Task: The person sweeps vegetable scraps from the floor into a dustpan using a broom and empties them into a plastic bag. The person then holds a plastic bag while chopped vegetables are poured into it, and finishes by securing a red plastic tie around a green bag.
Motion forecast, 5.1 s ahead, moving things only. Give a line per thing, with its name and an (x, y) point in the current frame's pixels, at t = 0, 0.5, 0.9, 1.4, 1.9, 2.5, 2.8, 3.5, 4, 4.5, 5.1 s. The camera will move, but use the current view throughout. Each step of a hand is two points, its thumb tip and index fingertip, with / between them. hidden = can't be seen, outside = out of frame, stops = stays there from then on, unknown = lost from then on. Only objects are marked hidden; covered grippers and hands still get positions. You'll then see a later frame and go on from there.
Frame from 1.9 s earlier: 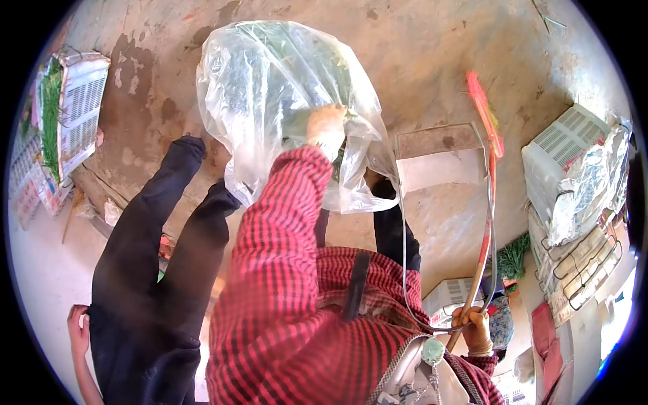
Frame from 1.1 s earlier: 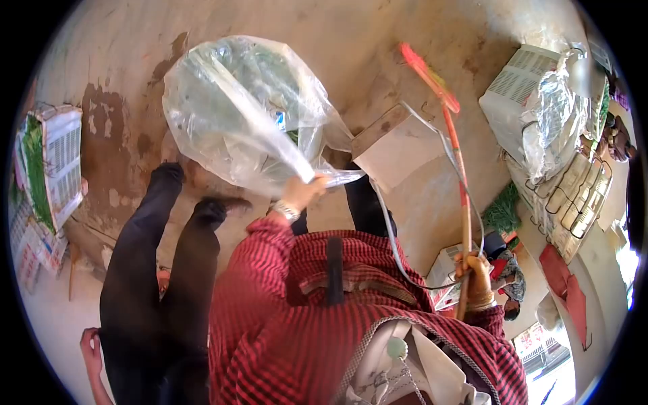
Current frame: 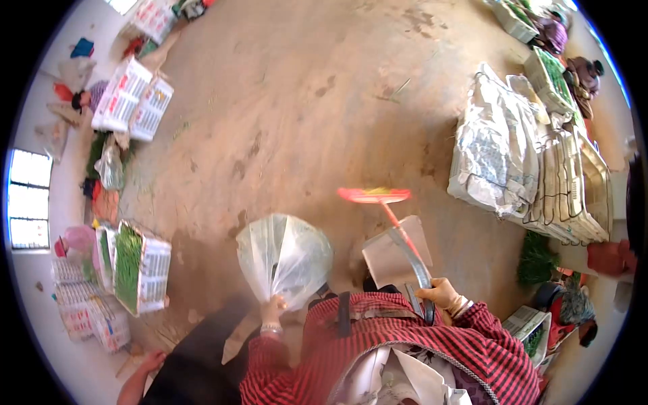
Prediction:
clear plastic bag of green scraps: (283, 257) (281, 249) (267, 207) (322, 89) (387, 18) (452, 15) (479, 27) (504, 46) (511, 43) stops
red broom: (396, 223) (376, 158) (388, 95) (429, 33) (492, 23) (528, 57) (541, 72) (560, 91) (569, 99) (575, 109) (585, 144)
metal dustpan with loop handle: (398, 253) (378, 200) (390, 140) (422, 76) (465, 44) (497, 61) (513, 72) (538, 90) (550, 96) (556, 101) (556, 127)
left hand: (277, 296)/(279, 298) (258, 268)/(269, 273) (242, 161)/(252, 169) (305, 33)/(312, 42) outside outside outside (524, 22)/(522, 23) (568, 63)/(567, 67) (579, 88)/(578, 92) (576, 110)/(575, 111)
right hand: (418, 293)/(421, 294) (415, 231)/(417, 227) (423, 133)/(424, 141) (456, 43)/(457, 52) (489, 14)/(488, 19) (522, 33)/(521, 38) (533, 44)/(531, 46) (558, 66)/(557, 68) (571, 75)/(569, 77) (584, 95)/(582, 95) (602, 140)/(598, 141)

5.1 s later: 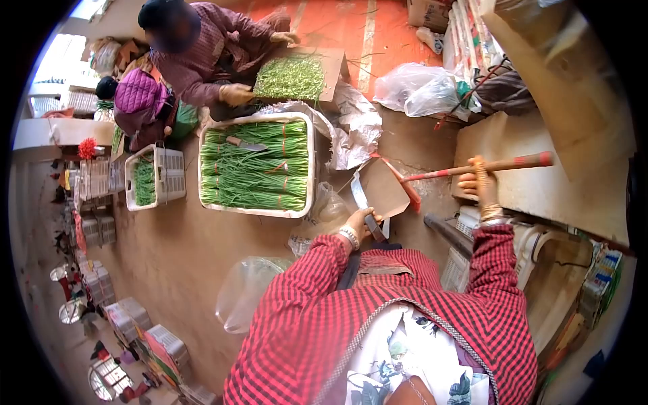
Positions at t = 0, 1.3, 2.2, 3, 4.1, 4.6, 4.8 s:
clear plastic bag of green scraps: (246, 290) (246, 290) (246, 297) (237, 302) (276, 294) (264, 295) (263, 295)
left hand: (371, 207)/(375, 211) (326, 247)/(332, 248) (232, 314)/(219, 314) (192, 324)/(195, 323) (231, 323)/(232, 321) (223, 321)/(223, 319) (216, 315)/(217, 314)
right hand: (478, 160)/(470, 163) (447, 190)/(447, 192) (252, 330)/(251, 313) (247, 303)/(247, 304) (306, 290)/(322, 277) (296, 319)/(290, 317) (299, 317)/(295, 312)

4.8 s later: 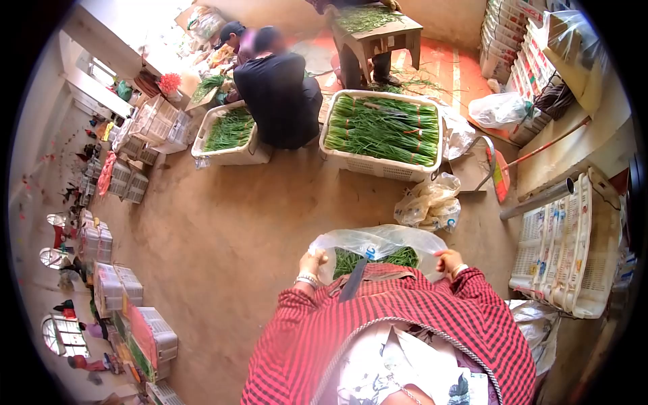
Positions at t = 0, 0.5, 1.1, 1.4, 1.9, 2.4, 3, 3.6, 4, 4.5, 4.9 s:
clear plastic bag of green scraps: (377, 251) (354, 255) (354, 260) (361, 258) (368, 258) (363, 258) (360, 259) (339, 246) (278, 212) (243, 139) (240, 107)
left hand: (323, 250)/(322, 251) (298, 259)/(299, 255) (293, 254)/(298, 253) (298, 257)/(305, 258) (310, 256)/(313, 257) (306, 259)/(308, 257) (302, 258)/(310, 260) (279, 238)/(287, 238) (234, 185)/(242, 186) (223, 92)/(231, 91) (232, 58)/(239, 59)
right hand: (442, 258)/(436, 255) (402, 284)/(397, 278) (411, 298)/(409, 291) (421, 291)/(420, 282) (429, 275)/(425, 278) (427, 283)/(424, 288) (422, 285)/(419, 289) (394, 246)/(389, 252) (309, 187)/(306, 192) (268, 130)/(267, 135) (262, 95)/(262, 98)

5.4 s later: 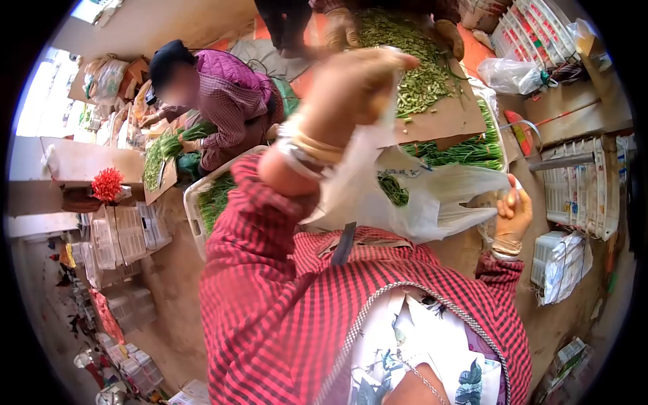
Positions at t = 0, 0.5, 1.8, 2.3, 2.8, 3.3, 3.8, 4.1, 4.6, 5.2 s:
clear plastic bag of green scraps: (397, 194) (361, 162) (394, 170) (392, 161) (391, 165) (389, 160) (388, 159) (383, 165) (379, 176) (381, 178)
left hand: (407, 69)/(423, 78) (312, 105)/(319, 106) (342, 111)/(347, 110) (336, 111)/(344, 112) (337, 127)/(342, 124) (334, 121)/(339, 122) (341, 120)/(344, 120) (331, 135)/(332, 128) (317, 139)/(318, 132) (319, 140)/(321, 133)
right hand: (523, 189)/(511, 176) (451, 169)/(444, 168) (466, 166)/(465, 165) (458, 137)/(454, 138) (456, 139)/(452, 141) (463, 135)/(456, 137) (450, 131)/(447, 133) (445, 139)/(444, 141) (444, 170)/(442, 164) (443, 168)/(440, 164)

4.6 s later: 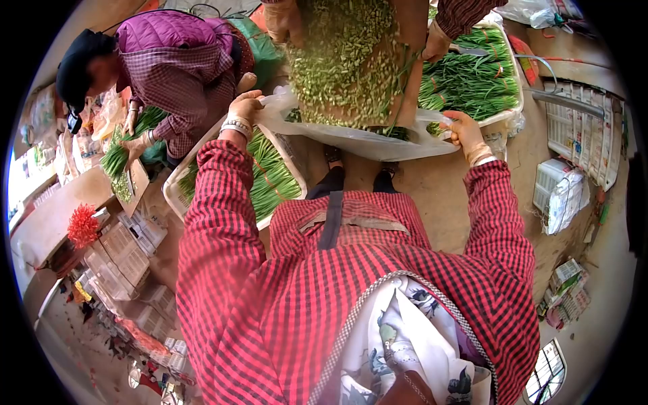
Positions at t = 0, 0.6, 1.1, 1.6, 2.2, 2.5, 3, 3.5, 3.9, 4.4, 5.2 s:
clear plastic bag of green scraps: (357, 140) (360, 141) (361, 146) (361, 151) (354, 144) (353, 143) (354, 139) (347, 123) (325, 121) (350, 133) (452, 207)
left hand: (261, 104)/(262, 91) (266, 103)/(267, 90) (267, 104)/(269, 97) (286, 123)/(279, 118) (274, 131)/(278, 131) (265, 135)/(268, 135) (271, 127)/(272, 125) (271, 130)/(274, 131) (279, 126)/(283, 130) (288, 150)/(296, 155) (508, 281)/(499, 276)
right hand: (448, 125)/(444, 115) (446, 122)/(441, 114) (442, 117)/(438, 111) (438, 124)/(436, 121) (427, 141)/(427, 137) (423, 149)/(422, 145) (413, 176)/(411, 179) (411, 162)/(420, 160) (424, 164)/(423, 156) (415, 198)/(415, 199) (524, 268)/(519, 264)

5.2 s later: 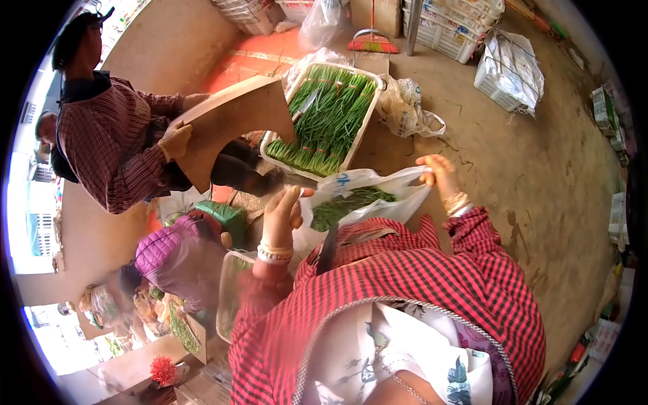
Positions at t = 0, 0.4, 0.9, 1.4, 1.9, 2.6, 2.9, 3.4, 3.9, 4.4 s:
clear plastic bag of green scraps: (359, 200) (428, 204) (425, 191) (436, 190) stops
left hand: (295, 188)/(310, 193) (381, 199)/(386, 201) (331, 241)/(336, 240) (313, 277)/(312, 275) (329, 275)/(328, 272) (447, 243)/(449, 237) (474, 242)/(472, 235) (556, 229)/(551, 224) (545, 233)/(538, 234) (584, 163)/(583, 170)
right hand: (429, 157)/(423, 162) (483, 174)/(477, 176) (459, 214)/(462, 206) (436, 278)/(437, 277) (452, 310)/(452, 308) (482, 351)/(477, 353) (492, 339)/(489, 339) (518, 336)/(516, 337) (575, 289)/(574, 289) (585, 262)/(584, 263)

